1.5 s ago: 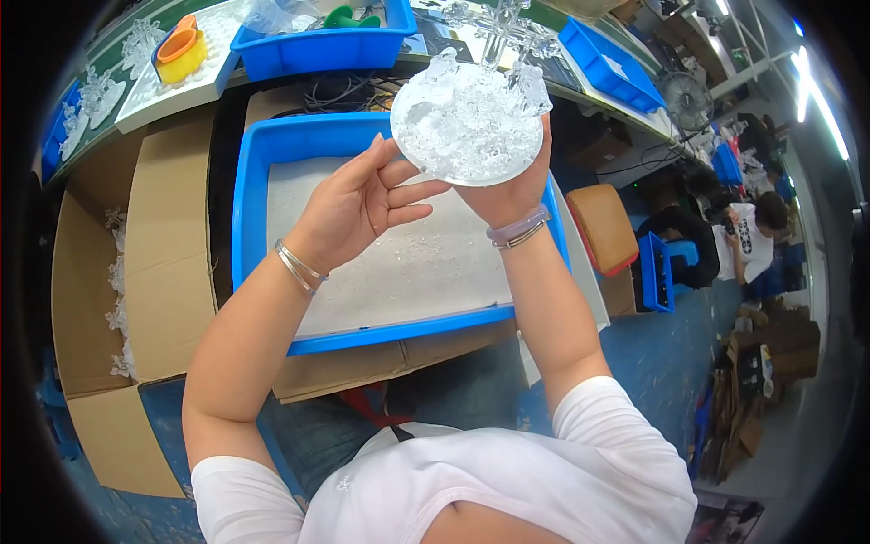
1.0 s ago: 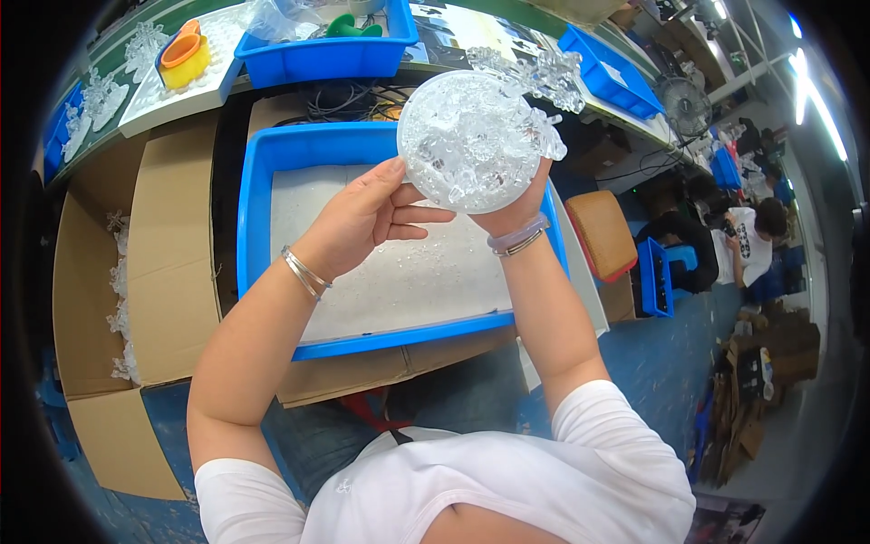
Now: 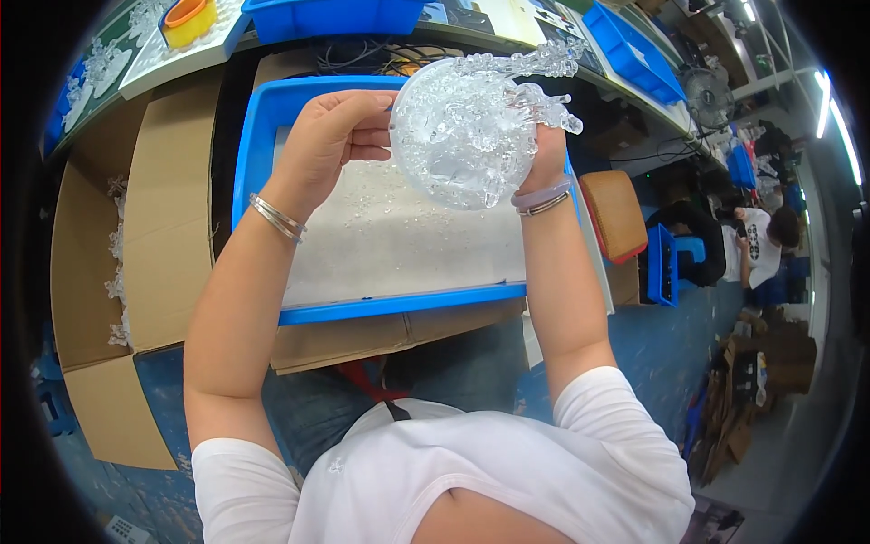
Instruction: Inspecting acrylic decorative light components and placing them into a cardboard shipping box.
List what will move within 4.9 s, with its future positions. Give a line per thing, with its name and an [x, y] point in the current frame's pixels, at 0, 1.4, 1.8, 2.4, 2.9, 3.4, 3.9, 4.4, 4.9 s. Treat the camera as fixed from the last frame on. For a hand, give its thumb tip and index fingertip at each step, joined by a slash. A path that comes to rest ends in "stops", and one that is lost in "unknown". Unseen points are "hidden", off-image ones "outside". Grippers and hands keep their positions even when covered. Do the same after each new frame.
clear acrylic cross ornament with round base: [469, 129] [473, 133] [470, 132] [473, 131] [473, 130] [472, 130] [471, 129] [468, 124] [439, 133]
left hand: [387, 93]/[405, 99] [396, 125]/[402, 104] [390, 117]/[398, 104] [396, 125]/[405, 100] [397, 118]/[405, 100] [391, 118]/[403, 97] [383, 105]/[399, 96] [352, 135]/[364, 108] [359, 92]/[383, 107]
right hand: [524, 94]/[492, 84] [551, 97]/[514, 83] unknown

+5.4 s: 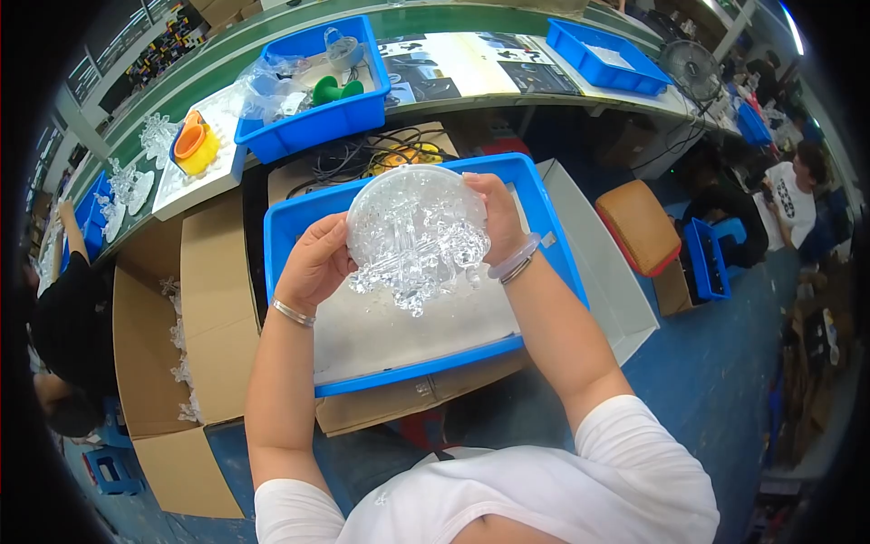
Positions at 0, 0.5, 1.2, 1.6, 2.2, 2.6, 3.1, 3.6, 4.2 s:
clear acrylic cross ornament with round base: [417, 237] [399, 222] [385, 218] [374, 190] [378, 192] [375, 194] [374, 192] [377, 183] [391, 183]
left hand: [341, 222]/[368, 213] [330, 211]/[349, 200] [318, 206]/[341, 192] [309, 194]/[328, 183] [315, 200]/[328, 183] [311, 200]/[326, 188] [308, 198]/[324, 185] [314, 195]/[333, 183] [330, 214]/[354, 196]
right hand: [472, 174]/[434, 179] [457, 160]/[404, 170] [456, 159]/[379, 187] [445, 165]/[426, 168] [442, 167]/[426, 166] [440, 173]/[425, 168] [444, 179]/[422, 167] [429, 171]/[418, 168] [444, 178]/[391, 157]

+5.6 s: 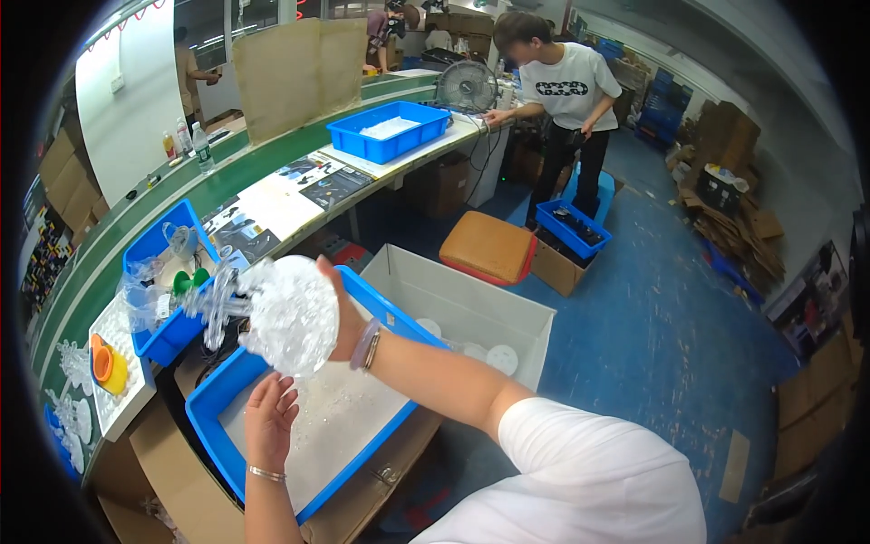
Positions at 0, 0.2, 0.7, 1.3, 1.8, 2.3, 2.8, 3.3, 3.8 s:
clear acrylic cross ornament with round base: [283, 313] [381, 269] [523, 315] [484, 347] [488, 347] [465, 335] [453, 334] hidden hidden
left hand: [271, 385]/[275, 376] [282, 388]/[279, 385] [237, 389]/[233, 379] [203, 403]/[195, 387] [170, 405]/[159, 389] unknown
right hand: [327, 254]/[266, 273] [436, 220]/[361, 225] [557, 291]/[523, 294] [498, 327]/[498, 338] [484, 335]/[507, 342] [451, 339]/[482, 331] [445, 330]/[477, 329] [443, 334]/[474, 329] [436, 332]/[465, 327]

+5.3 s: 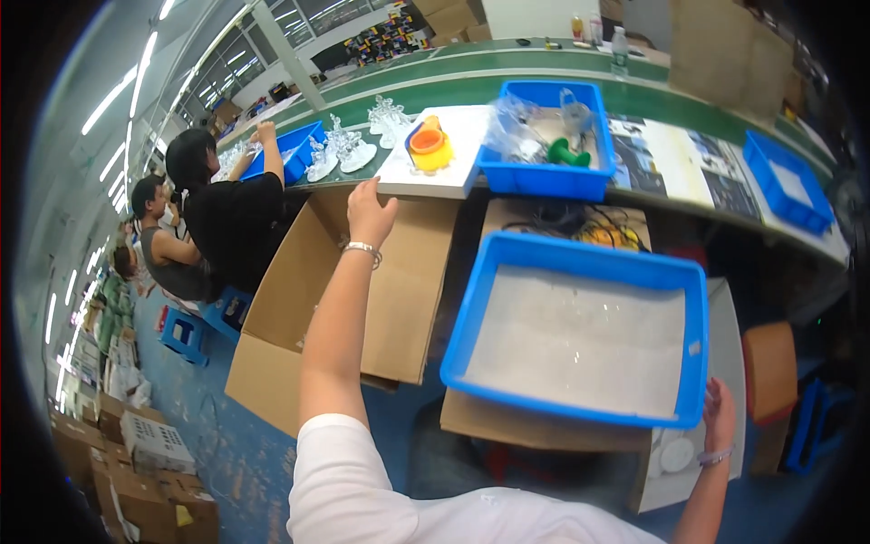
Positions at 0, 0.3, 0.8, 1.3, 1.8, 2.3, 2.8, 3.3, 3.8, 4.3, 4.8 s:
clear acrylic cross ornament with round base: [355, 154] [355, 154] [355, 154] [357, 155] [309, 246] [300, 290] [295, 264] [311, 241] [347, 327] [348, 362] [366, 348]
clear acrylic cross ornament with round base: [394, 132] [394, 132] [394, 132] [394, 132] [394, 132] [405, 136] [346, 139] [491, 136] [570, 207] [569, 211] [561, 211]
left hand: [394, 196]/[382, 177] [353, 168]/[339, 160] [357, 148]/[346, 135] [340, 143]/[340, 139] [281, 262]/[276, 252] [269, 313]/[264, 305] [260, 282]/[254, 277] [261, 276]/[255, 273] [297, 385]/[296, 401] [292, 417]/[293, 440] [302, 410]/[300, 433]
right hand: [725, 387]/[713, 380] [715, 372]/[700, 376] [725, 384]/[723, 392] [711, 268]/[722, 246] [419, 116]/[421, 116] [413, 116]/[418, 110] [358, 98]/[366, 95] [526, 104]/[530, 98] [590, 191]/[597, 188] [582, 188]/[589, 187] [576, 199]/[580, 183]

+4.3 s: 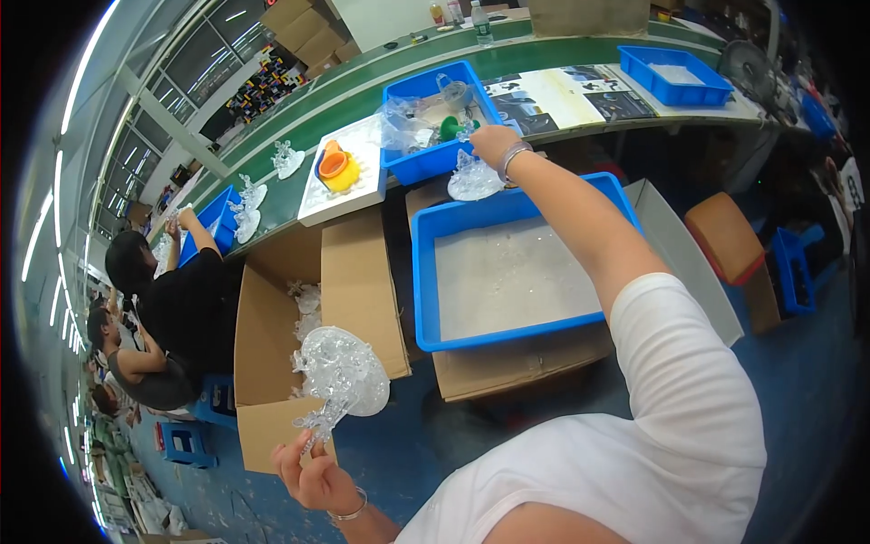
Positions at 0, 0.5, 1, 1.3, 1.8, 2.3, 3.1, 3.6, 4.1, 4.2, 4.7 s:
clear acrylic cross ornament with round base: [341, 375] [351, 353] [397, 306] [464, 248] [504, 200] [457, 193] [452, 196] stops
clear acrylic cross ornament with round base: [474, 177] [467, 180] [482, 152] stops
left hand: [316, 443]/[326, 464] [320, 429]/[329, 452] [364, 383]/[361, 404] [436, 275]/[431, 289] [440, 200]/[431, 210] [390, 205]/[389, 209] [384, 207]/[382, 213] [383, 206]/[382, 211] [381, 206]/[384, 200] stops
right hand: [478, 154]/[484, 150] [476, 165]/[474, 151] [505, 166]/[500, 159] [532, 207]/[532, 204] [550, 209]/[549, 197] [559, 190]/[536, 186] [542, 200]/[531, 186] [542, 197]/[532, 184] [543, 195]/[533, 182] [544, 196]/[533, 182] [545, 189]/[536, 180]

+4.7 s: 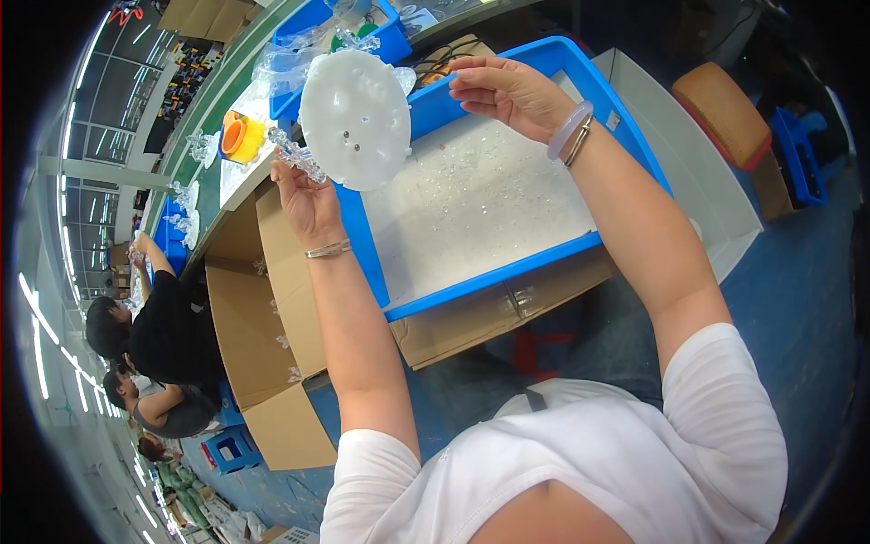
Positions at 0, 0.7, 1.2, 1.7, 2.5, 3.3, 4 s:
clear acrylic cross ornament with round base: [351, 121] [356, 122] [356, 122] [358, 123] [362, 125] stops
left hand: [272, 167]/[274, 154] [278, 163]/[280, 151] [280, 164]/[279, 157] [279, 164]/[278, 158] [282, 161]/[281, 164] stops
right hand: [464, 74]/[453, 66] [454, 88]/[448, 80] [456, 87]/[447, 77] [454, 90]/[447, 76] [456, 86]/[449, 74] [458, 84]/[452, 76] [465, 67]/[455, 70]

